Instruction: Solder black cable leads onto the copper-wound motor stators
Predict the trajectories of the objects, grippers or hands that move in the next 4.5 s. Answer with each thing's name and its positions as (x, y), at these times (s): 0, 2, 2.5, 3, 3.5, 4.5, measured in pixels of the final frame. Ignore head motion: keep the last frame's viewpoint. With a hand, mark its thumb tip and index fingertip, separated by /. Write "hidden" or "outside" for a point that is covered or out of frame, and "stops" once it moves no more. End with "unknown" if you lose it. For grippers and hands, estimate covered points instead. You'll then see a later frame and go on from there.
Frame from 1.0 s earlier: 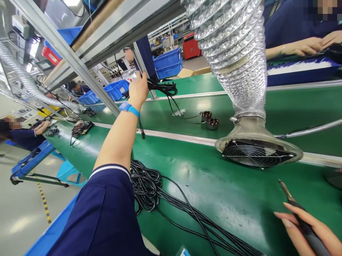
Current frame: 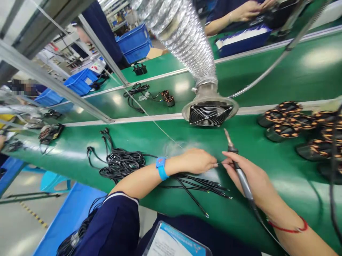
soldering iron: (239, 171) hidden (284, 181) (231, 164) stops
copper-wound motor stator: hidden hidden (268, 169) (217, 164) stops
thin silver solder wire: (163, 132) (151, 125) (152, 134) (148, 133) (159, 127) (151, 136)
left hand: (215, 166)/(208, 168) (181, 170)/(180, 171) (197, 166)/(197, 168) (203, 152)/(200, 156) (215, 147)/(214, 149) (206, 170)/(201, 169)

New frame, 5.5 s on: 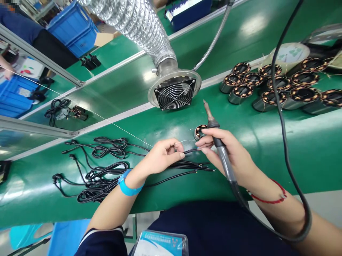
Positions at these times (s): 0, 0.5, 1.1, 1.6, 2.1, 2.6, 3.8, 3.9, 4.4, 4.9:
soldering iron: (220, 144) (218, 141) (214, 141) (215, 142) (217, 140) (232, 156) (232, 158) (229, 158) (229, 158) (235, 157)
thin silver solder wire: (123, 130) (122, 130) (122, 133) (126, 128) (120, 133) (122, 127) (130, 129) stops
left hand: (186, 154)/(181, 155) (182, 152)/(182, 157) (181, 149)/(187, 155) (185, 150)/(187, 159) (193, 146)/(189, 148) (183, 133)/(184, 135) stops
right hand: (204, 148)/(202, 132) (198, 147)/(203, 128) (194, 147)/(198, 129) (193, 148)/(200, 128) (196, 142)/(200, 127) (214, 149)/(216, 137) (212, 154)/(214, 144) (211, 153)/(212, 144) (211, 154)/(212, 144) (217, 153)/(219, 143)

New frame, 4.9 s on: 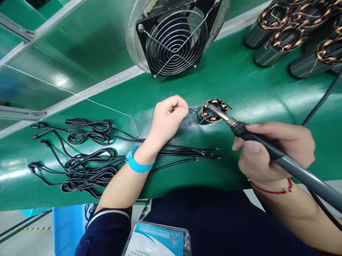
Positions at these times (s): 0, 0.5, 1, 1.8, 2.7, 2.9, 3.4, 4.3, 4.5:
soldering iron: (270, 149) (273, 160) (244, 153) (287, 152) (234, 122) (232, 121) (256, 131) (271, 167) (269, 166)
black power cable: (91, 132) (90, 133) (86, 135) (80, 136) (80, 138) (84, 137) (87, 138) (98, 135) (99, 135)
copper-wound motor stator: (213, 112) (213, 112) (213, 112) (213, 112) (211, 111) (211, 111) (216, 112) (220, 113) (220, 113)
thin silver solder wire: (107, 107) (105, 107) (101, 103) (95, 102) (112, 106) (111, 114) (116, 114) (117, 121) (118, 122)
left hand: (183, 111)/(185, 114) (183, 112)/(185, 114) (184, 110)/(186, 113) (185, 103)/(182, 106) (193, 119)/(196, 125) (185, 115)/(187, 120) (186, 120)/(189, 123) (185, 121)/(189, 126) (185, 120)/(189, 126)
right hand: (236, 141)/(242, 126) (247, 152)/(241, 139) (213, 139)/(213, 135) (247, 141)/(257, 122) (205, 118)/(209, 94) (206, 119)/(206, 94) (224, 121)/(228, 98) (238, 153)/(234, 145) (235, 151)/(231, 144)

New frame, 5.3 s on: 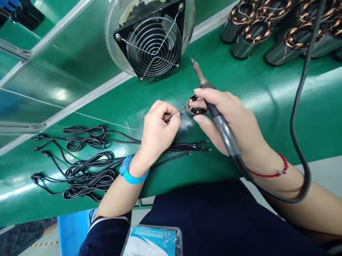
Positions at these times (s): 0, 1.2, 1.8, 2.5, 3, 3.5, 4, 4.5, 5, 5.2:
soldering iron: (219, 121) (212, 119) (211, 121) (255, 148) (249, 153) (251, 150) (247, 154) (247, 130) (224, 114) (220, 115)
thin silver solder wire: (107, 122) (100, 113) (106, 119) (106, 121) (112, 122) (112, 122) (113, 123) (111, 122) (105, 118) (103, 117)
left hand: (173, 116)/(176, 119) (177, 116)/(184, 122) (175, 116)/(180, 119) stops
right hand: (195, 116)/(189, 95) (195, 117)/(184, 96) (194, 118)/(183, 102) (222, 138)/(220, 124) (220, 144)/(217, 137) (220, 142)/(217, 129) (218, 146)/(212, 136) (213, 122)/(205, 102) (198, 113)/(193, 89) (197, 114)/(192, 94)

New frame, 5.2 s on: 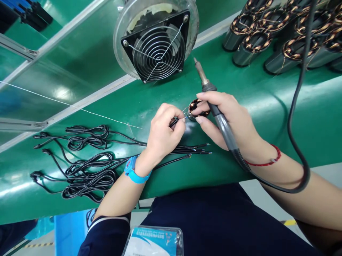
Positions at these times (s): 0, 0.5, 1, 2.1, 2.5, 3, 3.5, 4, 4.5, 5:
soldering iron: (220, 119) (211, 117) (206, 123) (297, 72) (273, 75) (217, 111) (207, 126) (207, 126) (208, 126) (217, 122)
copper-wound motor stator: (198, 109) (197, 114) (193, 119) (147, 95) stops
copper-wound motor stator: hidden hidden hidden (296, 56) (262, 74) (200, 114) (192, 128) (192, 127) (193, 127) (196, 121)
thin silver solder wire: (110, 119) (93, 121) (99, 120) (58, 116) stops
left hand: (180, 119)/(182, 124) (178, 116)/(173, 119) (191, 116)/(181, 122) (137, 116)/(147, 120) (167, 139)/(171, 155) (188, 129)/(190, 123) (185, 120)/(180, 128) (174, 130)/(172, 140) (182, 139)/(184, 141) (181, 148)/(183, 144)
right hand: (199, 118)/(194, 99) (195, 119)/(187, 101) (192, 121)/(183, 106) (301, 74)/(271, 78) (259, 72)/(252, 66) (211, 115)/(193, 105) (192, 135)/(186, 123) (191, 135)/(185, 121) (191, 133)/(186, 119) (199, 129)/(191, 110)

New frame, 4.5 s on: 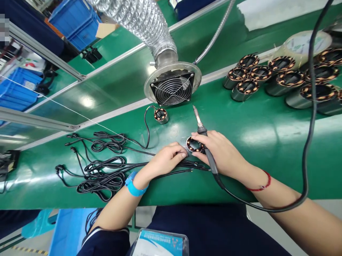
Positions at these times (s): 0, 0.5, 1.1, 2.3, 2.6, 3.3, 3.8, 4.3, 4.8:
soldering iron: (207, 146) (213, 143) (213, 158) (228, 164) (225, 172) (223, 171) (215, 155) (200, 151) (205, 152)
black power cable: hidden (109, 169) (103, 168) (108, 166) (112, 164) (114, 163) (112, 163) (109, 165) (109, 165)
thin silver solder wire: (110, 129) (110, 129) (115, 125) (120, 136) (124, 135) (126, 134) (126, 135) (124, 133) (128, 130)
left hand: (185, 154)/(186, 156) (184, 162)/(186, 158) (182, 157)/(178, 155) (179, 142)/(179, 144) (178, 141)/(178, 144) (179, 140)/(179, 143) (179, 139)/(179, 142) (178, 140)/(176, 142) (180, 143)/(180, 148)
right hand: (193, 150)/(190, 138) (199, 147)/(194, 132) (191, 152)/(188, 139) (209, 155)/(209, 144) (209, 163)/(204, 157) (206, 161)/(201, 152) (196, 145)/(189, 128) (187, 144)/(180, 130) (188, 143)/(184, 129)

